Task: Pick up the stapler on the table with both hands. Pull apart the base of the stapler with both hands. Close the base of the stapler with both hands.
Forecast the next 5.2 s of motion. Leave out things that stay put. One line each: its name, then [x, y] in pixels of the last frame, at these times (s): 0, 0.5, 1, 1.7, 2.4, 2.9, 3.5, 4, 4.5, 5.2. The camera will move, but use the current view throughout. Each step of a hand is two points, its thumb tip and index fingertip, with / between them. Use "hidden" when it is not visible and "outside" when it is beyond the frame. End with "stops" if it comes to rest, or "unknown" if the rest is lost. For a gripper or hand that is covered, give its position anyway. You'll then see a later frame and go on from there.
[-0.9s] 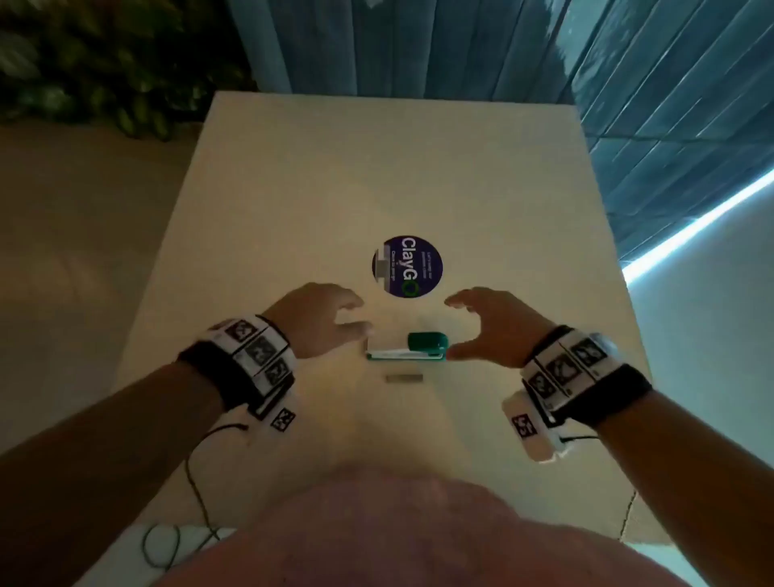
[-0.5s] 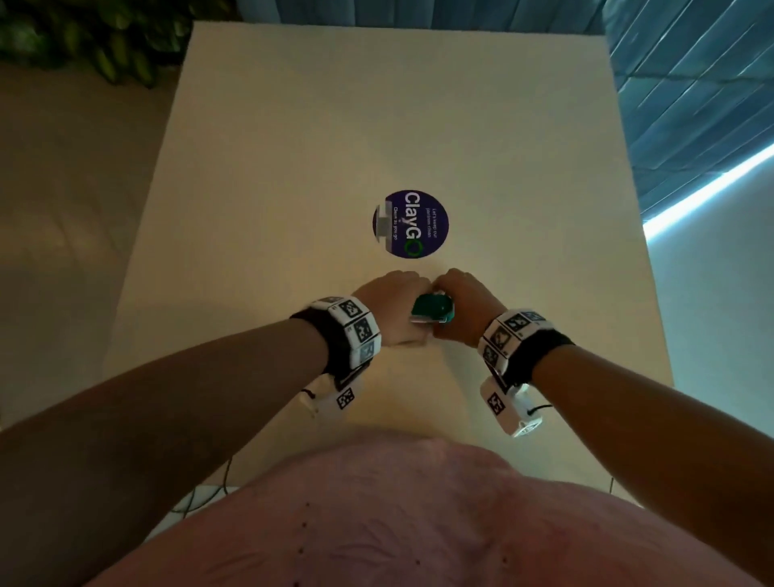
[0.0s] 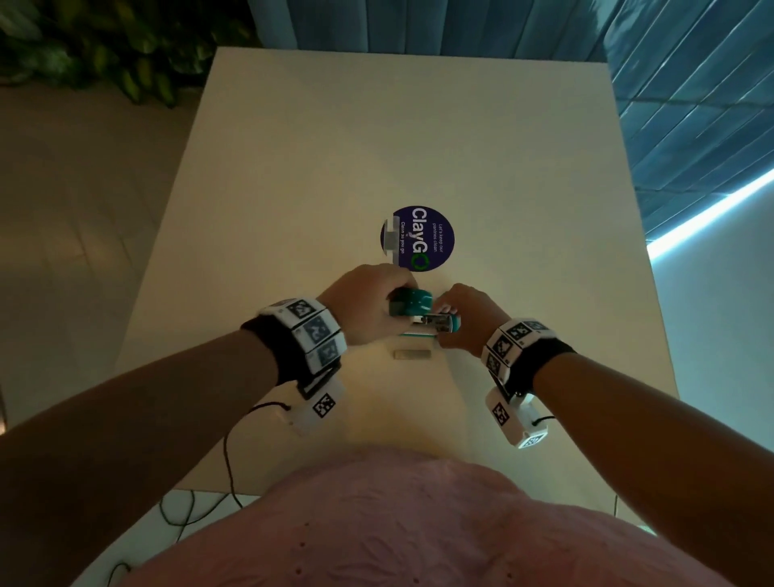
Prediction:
white and teal stapler: [420, 315] [379, 324] stops
strip of metal staples: [411, 355] [411, 355] [418, 340] [427, 321] hidden hidden [432, 325] [434, 325] [428, 323] hidden
left hand: [407, 324]/[411, 299] [322, 337]/[322, 321] [316, 339]/[317, 312] [310, 336]/[314, 317] [312, 336]/[315, 317] [311, 336]/[315, 315] [312, 336]/[316, 316] [313, 336]/[316, 318] [311, 337]/[314, 316] [312, 332]/[315, 310]
right hand: [436, 341]/[434, 312] [439, 339]/[433, 316] [404, 375]/[397, 352] [420, 318]/[415, 315] [417, 314]/[410, 318] [419, 317]/[411, 322] [425, 321]/[417, 319] [441, 331]/[439, 327] [438, 330]/[431, 324] [439, 345]/[439, 315]

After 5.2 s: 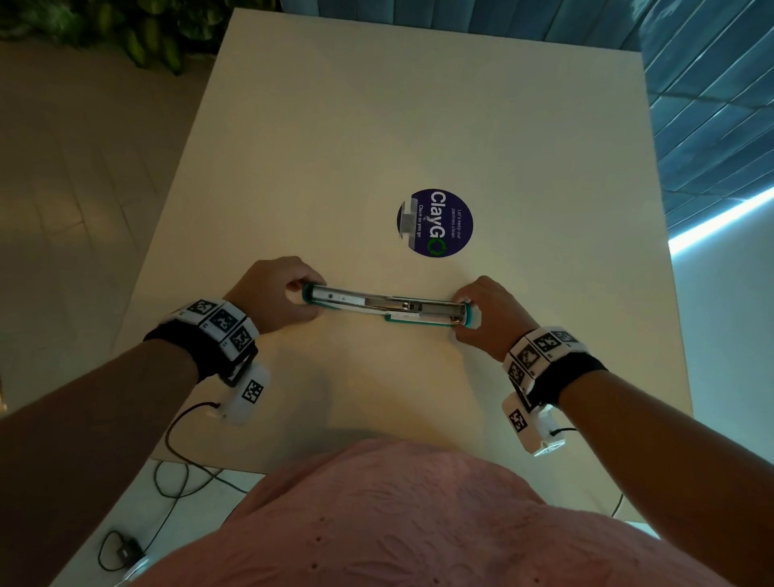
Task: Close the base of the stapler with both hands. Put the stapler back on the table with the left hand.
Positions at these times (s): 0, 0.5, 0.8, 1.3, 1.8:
white and teal stapler: [389, 306] [439, 307] [442, 311] [430, 310] hidden
left hand: [325, 312]/[330, 289] [444, 317]/[451, 293] [447, 317]/[454, 294] [406, 322]/[404, 291] unknown

